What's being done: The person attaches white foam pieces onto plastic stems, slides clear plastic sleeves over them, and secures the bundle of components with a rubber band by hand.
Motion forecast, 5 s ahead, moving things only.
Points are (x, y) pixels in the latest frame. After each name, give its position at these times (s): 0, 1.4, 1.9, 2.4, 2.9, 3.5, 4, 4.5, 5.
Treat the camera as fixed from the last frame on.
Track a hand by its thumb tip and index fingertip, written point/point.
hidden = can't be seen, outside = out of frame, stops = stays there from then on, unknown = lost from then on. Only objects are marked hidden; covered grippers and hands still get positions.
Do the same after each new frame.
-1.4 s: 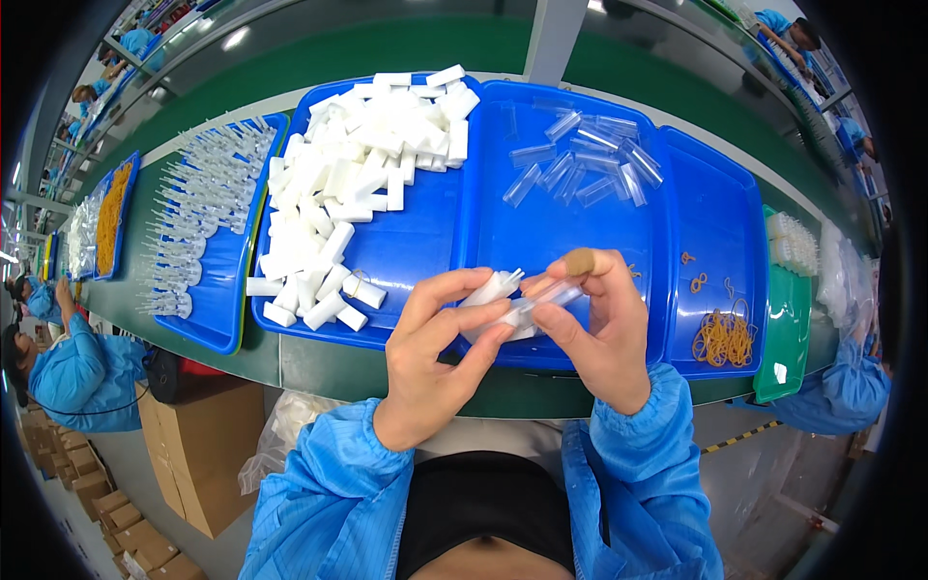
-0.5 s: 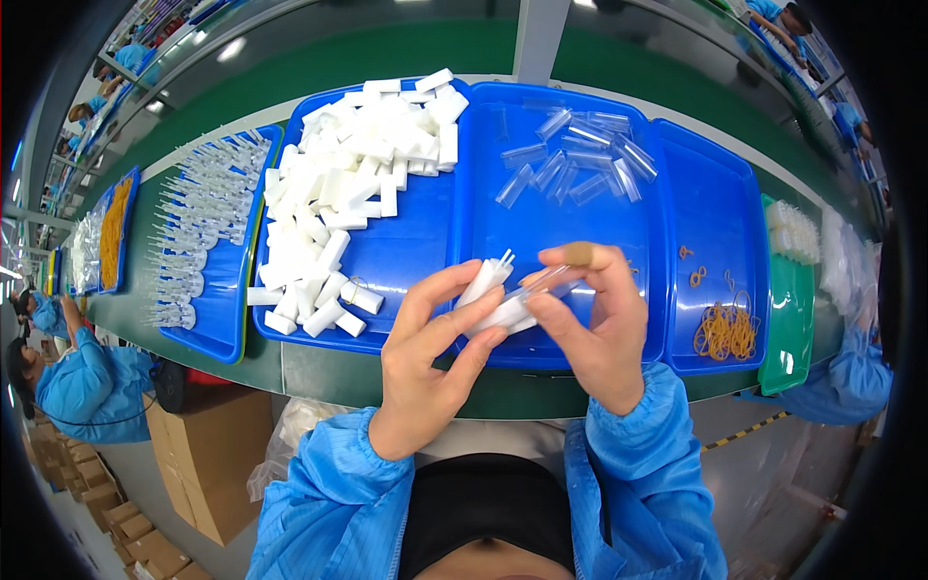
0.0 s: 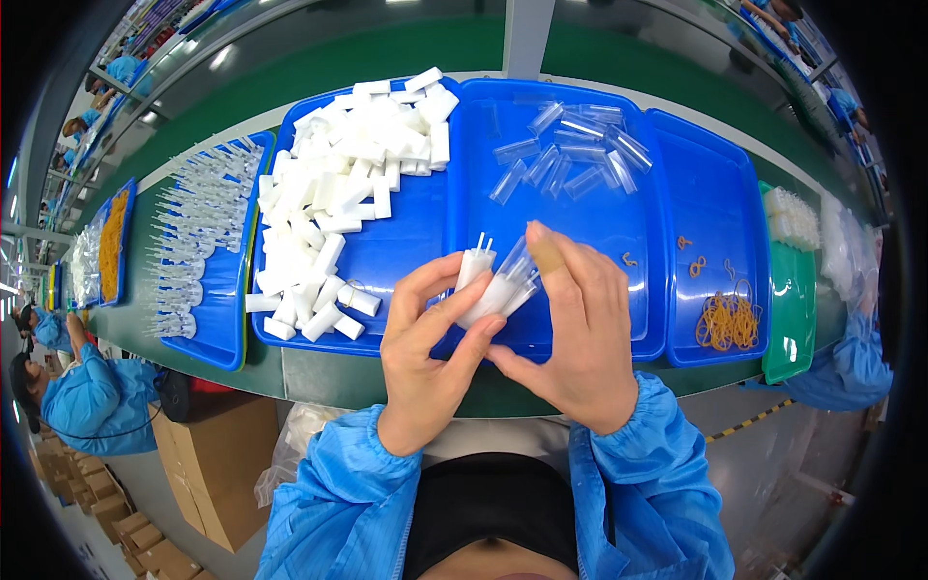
bundle of white foam pieces on plastic stems: (486, 290) (491, 312) (501, 313) (489, 311) (493, 316) (479, 303) (484, 278) (509, 284) (541, 291)
clear plastic sleeve: hidden hidden (564, 264) (540, 298) (542, 311) (523, 296) (507, 270) (532, 279) hidden
left hand: (493, 321)/(486, 274) (493, 342)/(490, 305) (502, 341)/(502, 309) (486, 333)/(488, 304) (497, 341)/(498, 319) (486, 332)/(485, 300) (499, 314)/(490, 264) (505, 318)/(480, 249) (537, 321)/(523, 261)
right hand: (504, 337)/(526, 232) (596, 237)/(577, 209) (569, 279)/(573, 208) (530, 315)/(561, 261) (533, 321)/(552, 278) (517, 320)/(520, 267) (493, 301)/(514, 214) (522, 312)/(536, 230) (550, 319)/(559, 254)

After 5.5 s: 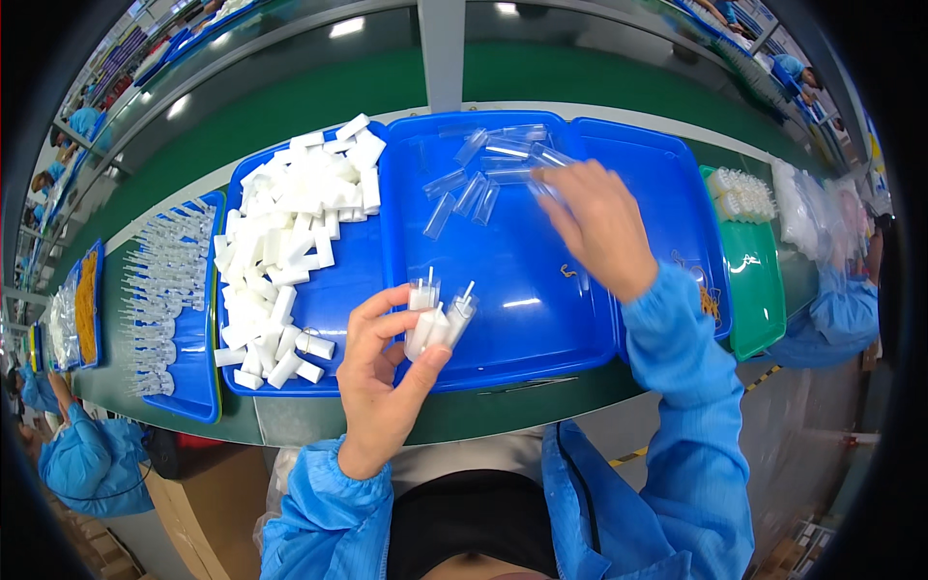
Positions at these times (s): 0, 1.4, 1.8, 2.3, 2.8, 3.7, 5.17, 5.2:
bundle of white foam pieces on plastic stems: (436, 322) (432, 337) (431, 335) (439, 334) (438, 332) (433, 325) (408, 353) (411, 354)
clear plastic sleeve: hidden (473, 300) (473, 317) (486, 330) (484, 320) (452, 313) hidden hidden
left hand: (441, 346)/(428, 314) (438, 365)/(430, 337) (439, 359)/(428, 331) (448, 357)/(439, 335) (452, 357)/(447, 329) (443, 368)/(429, 311) (457, 380)/(449, 328) (460, 377)/(451, 334)
right hand: (545, 206)/(542, 174) (466, 310)/(477, 246) (462, 328)/(485, 277) (464, 338)/(493, 296) (470, 326)/(487, 289) (453, 353)/(449, 273) (688, 284)/(693, 267) (695, 286)/(698, 271)

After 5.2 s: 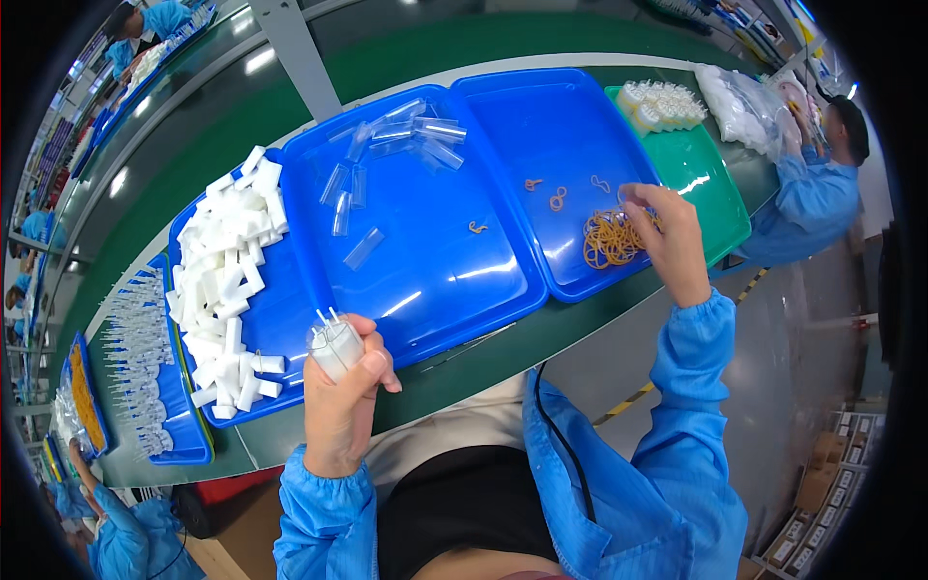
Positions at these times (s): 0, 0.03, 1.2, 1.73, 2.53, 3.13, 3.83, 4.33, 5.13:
bundle of white foam pieces on plastic stems: (335, 347) (337, 347) (304, 317) (339, 325) (331, 336) (364, 349) (379, 332) (386, 333) (394, 326)
yellow rubber band: hidden hidden (379, 292) (379, 295) (392, 320) (381, 294) (374, 322) (370, 340) (396, 331)
left hand: (379, 359)/(373, 314) (381, 357)/(375, 319) (349, 299)/(342, 297) (380, 325)/(358, 315) (388, 375)/(359, 335) (413, 339)/(351, 280) (370, 337)/(411, 321) (399, 313)/(326, 243) (400, 377)/(367, 287)
right hand: (617, 206)/(617, 187) (627, 206)/(625, 190) (417, 282)/(413, 279) (437, 208)/(414, 209) (433, 353)/(401, 275) (385, 335)/(391, 187) (391, 379)/(365, 366) (390, 379)/(350, 306) (428, 387)/(393, 293)

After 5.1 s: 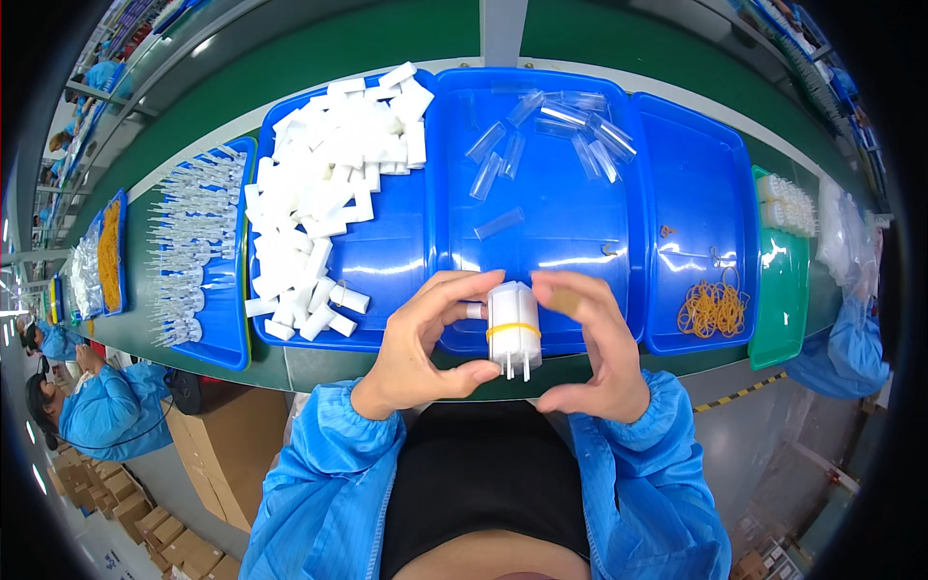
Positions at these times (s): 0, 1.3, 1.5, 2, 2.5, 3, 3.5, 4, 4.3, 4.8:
bundle of white foam pieces on plastic stems: (513, 323) (532, 319) (528, 325) (525, 301) (525, 318) (518, 306) (516, 285) (579, 303) (807, 241) hidden
yellow rubber band: (513, 329) (533, 312) (528, 316) (526, 295) (539, 317) (527, 302) (521, 283) (574, 300) hidden hidden
left hand: (500, 374)/(498, 272) (517, 362)/(526, 280) (513, 365)/(516, 278) (516, 348)/(503, 262) (504, 349)/(498, 285) (502, 337)/(491, 289) (480, 312)/(481, 272) (525, 303)/(549, 296) (450, 278)/(461, 256) (350, 286)/(356, 264)
right hand: (526, 395)/(535, 301) (539, 333)/(547, 254) (527, 366)/(543, 267) (518, 335)/(556, 250) (554, 337)/(549, 278) (542, 290)/(527, 259) (553, 280)/(538, 230) (574, 311)/(587, 266) (800, 236)/(822, 240) (788, 237)/(797, 248)

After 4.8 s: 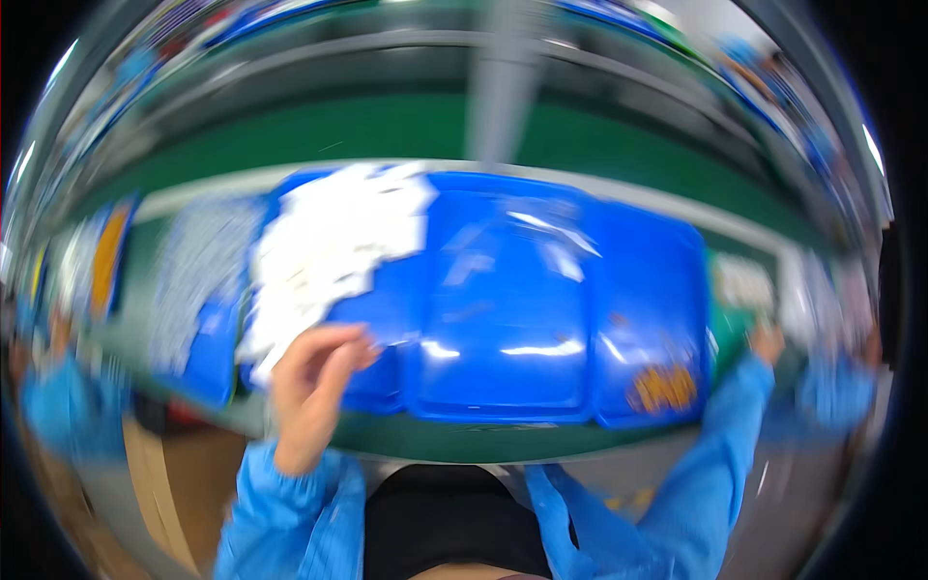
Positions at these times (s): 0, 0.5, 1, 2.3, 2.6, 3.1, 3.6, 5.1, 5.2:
clear plastic base with stems: hidden hidden hidden (341, 359) (394, 367) (439, 383) (430, 375) (318, 373) (322, 372)
white foam piece: hidden hidden hidden (389, 320) (435, 324) (475, 330) (447, 368) (324, 365) (330, 366)
left hand: (351, 348)/(358, 330) (217, 345)/(208, 341) (205, 334)/(200, 327) (352, 390)/(336, 377) (395, 405)/(395, 385) (422, 420)/(441, 410) (420, 410)/(429, 396) (324, 395)/(313, 387) (328, 396)/(319, 386)
right hand: (754, 314)/(764, 323) (797, 327)/(798, 326) (403, 363)/(378, 357) (388, 333)/(382, 297) (431, 313)/(428, 292) (485, 322)/(465, 299) (461, 352)/(441, 333) (380, 335)/(370, 324) (384, 333)/(374, 320)

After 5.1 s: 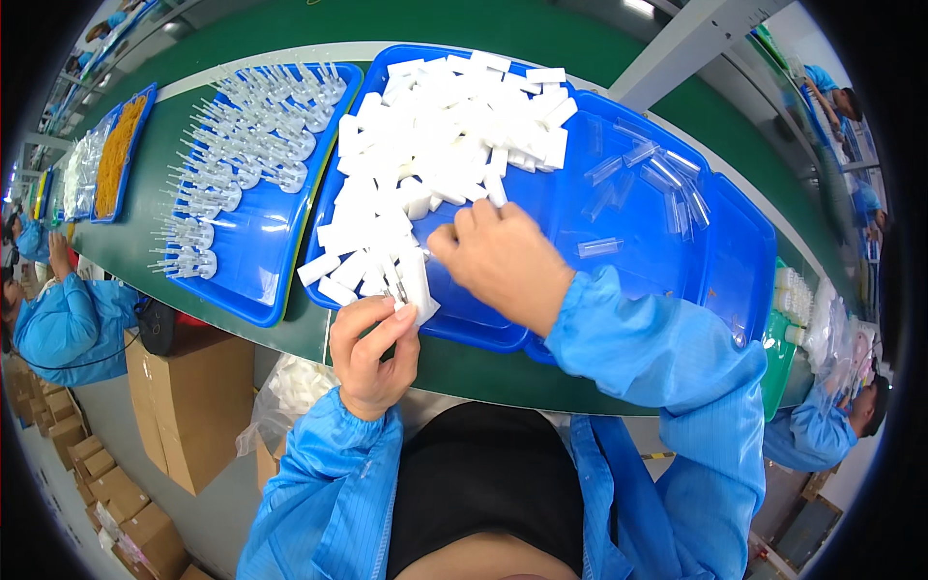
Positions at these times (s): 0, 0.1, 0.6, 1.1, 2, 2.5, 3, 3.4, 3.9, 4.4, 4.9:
clear plastic base with stems: (406, 290) (414, 289) (516, 317) (516, 310) (511, 306) (488, 302) (462, 289) (506, 306) (497, 302) (445, 288) (476, 300)
white foam piece: (416, 281) (425, 284) (541, 321) (541, 317) (537, 322) hidden hidden hidden hidden hidden hidden
white foam piece: hidden hidden (556, 265) (549, 272) (528, 298) (500, 301) (475, 287) hidden hidden hidden hidden
white foam piece: hidden hidden hidden hidden hidden hidden (499, 192) (536, 263) (506, 318) hidden hidden
left hand: (404, 318)/(407, 310) (410, 320)/(417, 310) (500, 359)/(529, 344) (499, 349)/(529, 333) (501, 329)/(503, 317) (482, 331)/(479, 317) (464, 321)/(473, 311) (494, 344)/(519, 333) (485, 328)/(480, 316) (444, 317)/(444, 308) (467, 339)/(487, 330)
right hand: (476, 250)/(467, 235) (487, 249)/(479, 232) (572, 251)/(570, 227) (565, 254)/(565, 241) (542, 296)/(539, 274) (521, 283)/(515, 239) (503, 198)/(486, 167) (546, 260)/(532, 230) (527, 314)/(511, 291) (477, 210)/(464, 196) (526, 215)/(515, 176)

